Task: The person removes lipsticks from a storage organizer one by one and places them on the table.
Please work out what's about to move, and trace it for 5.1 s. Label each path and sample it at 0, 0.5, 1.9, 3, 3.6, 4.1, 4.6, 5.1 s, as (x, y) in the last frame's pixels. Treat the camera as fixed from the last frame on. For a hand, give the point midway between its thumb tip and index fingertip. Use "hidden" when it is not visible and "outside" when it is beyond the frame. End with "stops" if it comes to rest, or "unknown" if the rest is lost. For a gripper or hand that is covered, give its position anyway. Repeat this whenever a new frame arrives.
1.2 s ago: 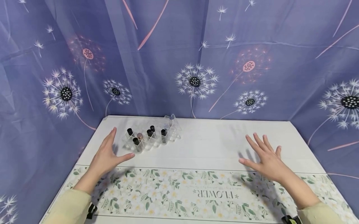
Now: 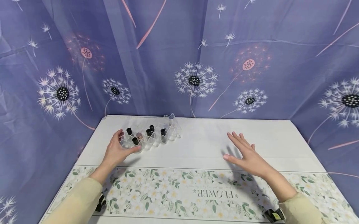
clear plastic lipstick organizer: (151, 135) (151, 135) (153, 134) (163, 134) (170, 135) (177, 135) (183, 135) (186, 135)
black lipstick: (130, 134) (130, 134) (132, 133) (144, 128) (151, 127) (158, 127) (163, 126) (167, 126)
black lipstick: (136, 143) (136, 143) (138, 142) (146, 138) (153, 138) (160, 137) (166, 137) (169, 137)
rose gold lipstick: (140, 138) (140, 138) (142, 136) (151, 134) (158, 134) (165, 133) (171, 133) (174, 133)
left hand: (132, 137) (134, 138) (135, 137) (145, 133) (153, 132) (160, 132) (166, 132) (169, 132)

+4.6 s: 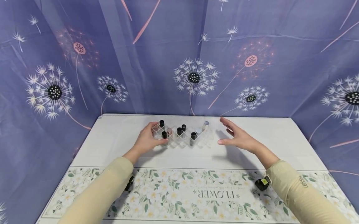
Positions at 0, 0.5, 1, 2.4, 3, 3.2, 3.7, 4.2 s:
left hand: (164, 131) (168, 131) (168, 131) (158, 129) (155, 128) (154, 129) (158, 126) (160, 120)
right hand: (222, 129) (223, 130) (222, 130) (216, 130) (214, 130) unknown

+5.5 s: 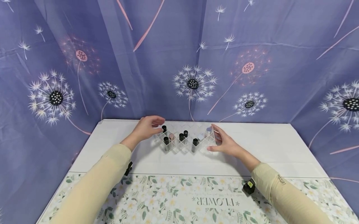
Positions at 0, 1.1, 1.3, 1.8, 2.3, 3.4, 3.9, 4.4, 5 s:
black lipstick: (165, 131) (165, 131) (165, 131) (164, 129) (160, 124) (150, 151) (149, 163) (149, 170) (149, 171)
left hand: (165, 125) (166, 128) (167, 128) (166, 125) (162, 119) (150, 146) (149, 158) (149, 166) (149, 168)

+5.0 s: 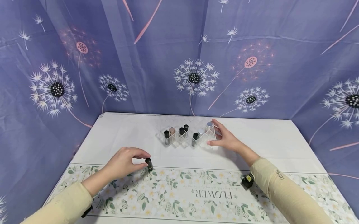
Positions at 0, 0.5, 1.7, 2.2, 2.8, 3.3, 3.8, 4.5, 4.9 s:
left hand: (150, 162) (151, 161) (164, 132) (165, 131) (165, 131) (166, 131) (168, 132) (169, 134) (169, 134)

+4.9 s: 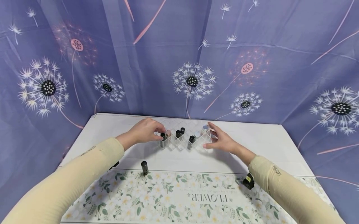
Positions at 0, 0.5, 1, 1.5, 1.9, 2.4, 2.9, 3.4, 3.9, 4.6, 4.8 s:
black lipstick: (163, 139) (163, 138) (162, 133) (159, 139) (159, 153) (159, 164) stops
left hand: (165, 137) (166, 135) (165, 130) (161, 136) (160, 149) (161, 161) (161, 164) (162, 165) (162, 164) (162, 143) (163, 138)

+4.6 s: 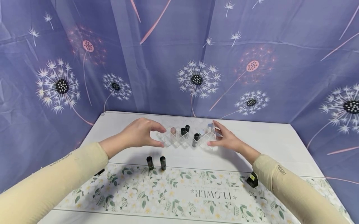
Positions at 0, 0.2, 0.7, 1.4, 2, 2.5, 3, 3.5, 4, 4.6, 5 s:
rose gold lipstick: (173, 133) (173, 133) (173, 133) (173, 133) (173, 133) (173, 133) (173, 132) (174, 131) (174, 129) (178, 133) (178, 143)
left hand: (167, 140) (168, 134) (168, 127) (171, 127) (175, 127) (176, 133) (176, 130) (178, 128) (178, 125) (182, 128) (181, 138)

